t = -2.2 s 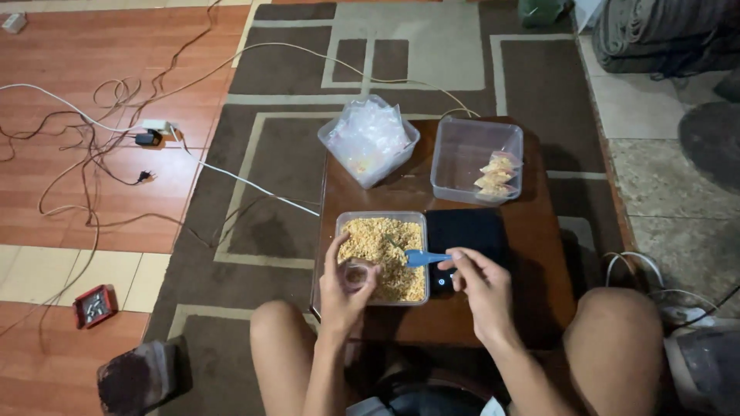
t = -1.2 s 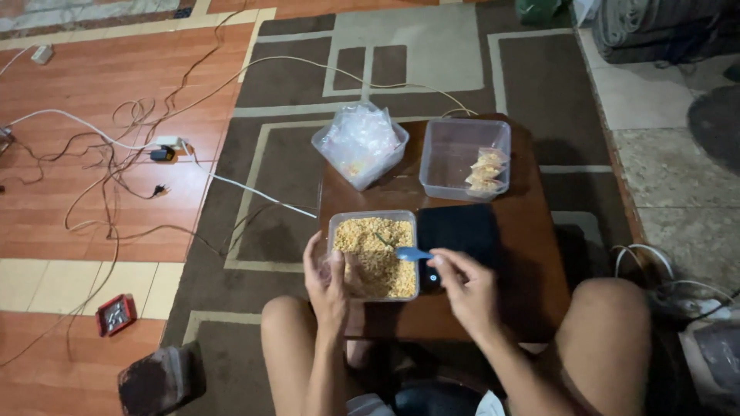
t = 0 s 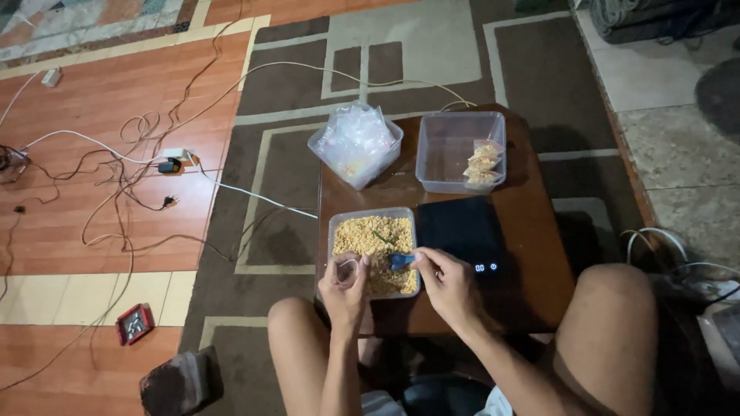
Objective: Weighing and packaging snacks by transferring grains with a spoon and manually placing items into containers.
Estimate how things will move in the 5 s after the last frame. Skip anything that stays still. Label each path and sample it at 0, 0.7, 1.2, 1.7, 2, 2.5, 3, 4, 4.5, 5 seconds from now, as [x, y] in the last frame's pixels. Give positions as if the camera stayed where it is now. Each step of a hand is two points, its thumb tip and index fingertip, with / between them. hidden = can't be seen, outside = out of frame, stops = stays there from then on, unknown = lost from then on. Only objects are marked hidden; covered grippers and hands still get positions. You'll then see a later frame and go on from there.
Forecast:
blue plastic spoon: [404, 261] [412, 251] [400, 245] [407, 266] [410, 259] [399, 252] [401, 253] [405, 257] [384, 253] [403, 255]
small clear plastic cup: [346, 270] [356, 272] stops
left hand: [371, 260]/[362, 260] [379, 262]/[371, 264] [378, 265]/[371, 262] [381, 264]/[358, 253] [384, 263]/[369, 260] [383, 265]/[370, 256] [386, 264]/[371, 255] [385, 263]/[369, 255] [381, 268]/[370, 256] [379, 263]/[370, 256]
right hand: [417, 257]/[411, 252] [442, 248]/[432, 244] [428, 257]/[420, 244] [428, 257]/[420, 257] [438, 250]/[428, 247] [429, 250]/[419, 244] [420, 256]/[412, 252] [434, 251]/[425, 247] [415, 257]/[407, 248] [420, 252]/[415, 248]

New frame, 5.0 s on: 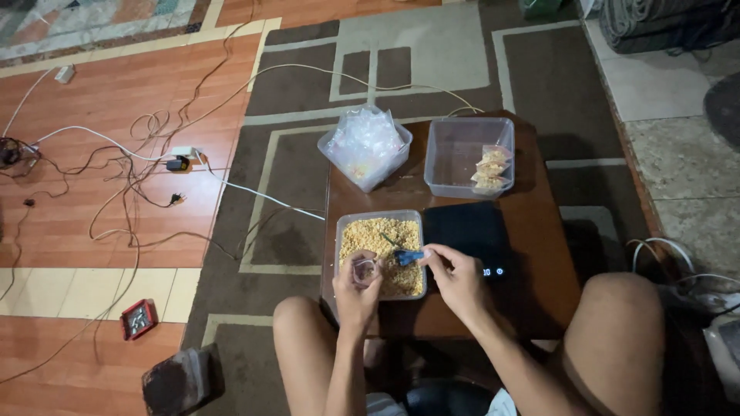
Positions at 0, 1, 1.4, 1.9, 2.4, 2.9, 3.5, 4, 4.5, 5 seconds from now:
blue plastic spoon: [410, 257] [420, 253] [420, 251] [399, 249] [409, 262] [405, 270] [414, 251] [391, 256] [407, 272] [408, 271]
right hand: [427, 253]/[422, 250] [444, 248]/[437, 245] [446, 247]/[438, 243] [425, 259]/[417, 249] [429, 255]/[422, 254] [425, 259]/[417, 261] [444, 249]/[436, 243] [419, 273]/[412, 256] [425, 268]/[422, 260] [431, 264]/[424, 259]

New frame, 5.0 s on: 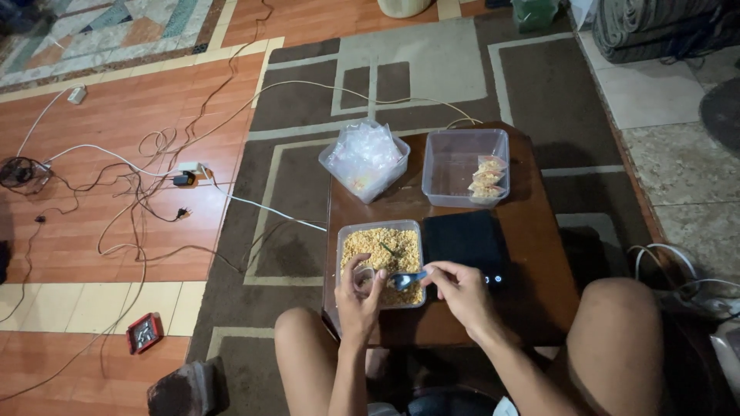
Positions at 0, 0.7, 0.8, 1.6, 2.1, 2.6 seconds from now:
blue plastic spoon: [408, 280] [416, 274] [416, 272] [414, 263] [415, 250] [386, 266]
right hand: [431, 272]/[423, 267] [438, 267]/[431, 263] [438, 266]/[431, 263] [440, 264]/[431, 257] [442, 259]/[432, 250] [416, 282]/[409, 264]

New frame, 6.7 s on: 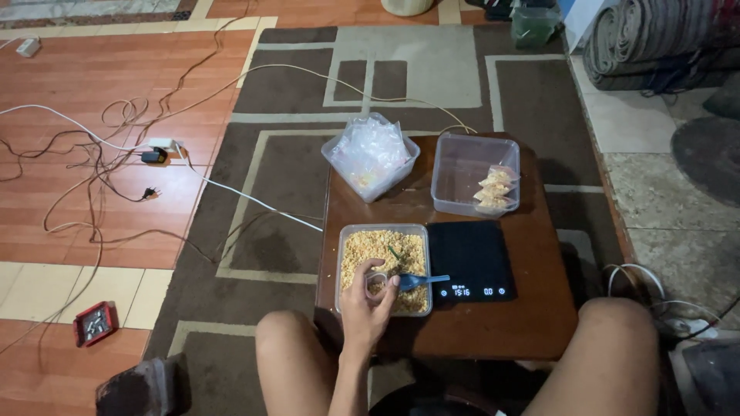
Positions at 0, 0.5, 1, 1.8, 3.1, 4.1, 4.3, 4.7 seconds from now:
blue plastic spoon: [421, 281] [421, 281] [421, 281] [410, 275] [396, 269] [413, 284] [413, 272] [413, 272]
left hand: [397, 279]/[384, 263] [398, 278]/[384, 261] [399, 279]/[385, 261] [377, 277]/[367, 265] [399, 279]/[387, 257] [381, 270]/[372, 257] stops

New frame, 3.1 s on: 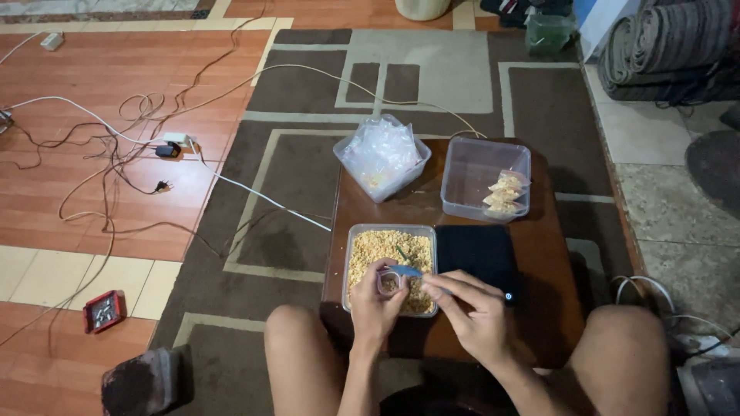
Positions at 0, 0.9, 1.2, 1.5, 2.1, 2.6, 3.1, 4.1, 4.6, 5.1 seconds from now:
blue plastic spoon: [406, 272] [422, 287] [422, 275] [422, 275] [422, 275] [422, 275] [422, 275] [424, 262] stops
small clear plastic cup: [387, 283] [371, 284] [371, 285] [371, 281] [373, 282] [364, 277] stops
left hand: [407, 281]/[396, 259] [389, 272]/[381, 258] [389, 276]/[382, 262] [388, 277]/[380, 263] [391, 277]/[381, 262] [385, 271]/[372, 255] [381, 269]/[372, 256] [385, 268]/[376, 257] stops
right hand: [428, 294]/[424, 275] [438, 280]/[436, 269] [528, 275]/[548, 248] unknown

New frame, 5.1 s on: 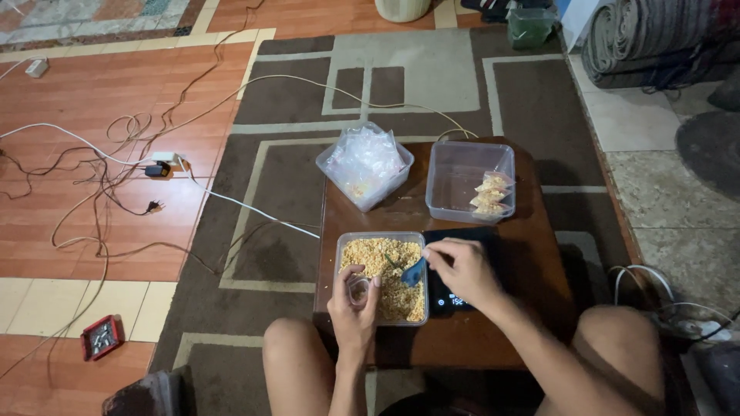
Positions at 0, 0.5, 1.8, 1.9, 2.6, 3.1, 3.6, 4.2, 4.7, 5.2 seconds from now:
blue plastic spoon: [415, 270] [416, 265] [414, 278] [413, 278] [419, 271] [422, 267] [421, 270] [419, 275] [421, 271] [380, 270]
right hand: [427, 254]/[424, 248] [435, 245]/[431, 243] [428, 258]/[425, 257] [428, 259]/[425, 258] [436, 253]/[433, 252] [442, 249]/[438, 251] [441, 250]/[439, 254] [435, 256]/[432, 255] [440, 251]/[438, 257] [413, 261]/[408, 250]

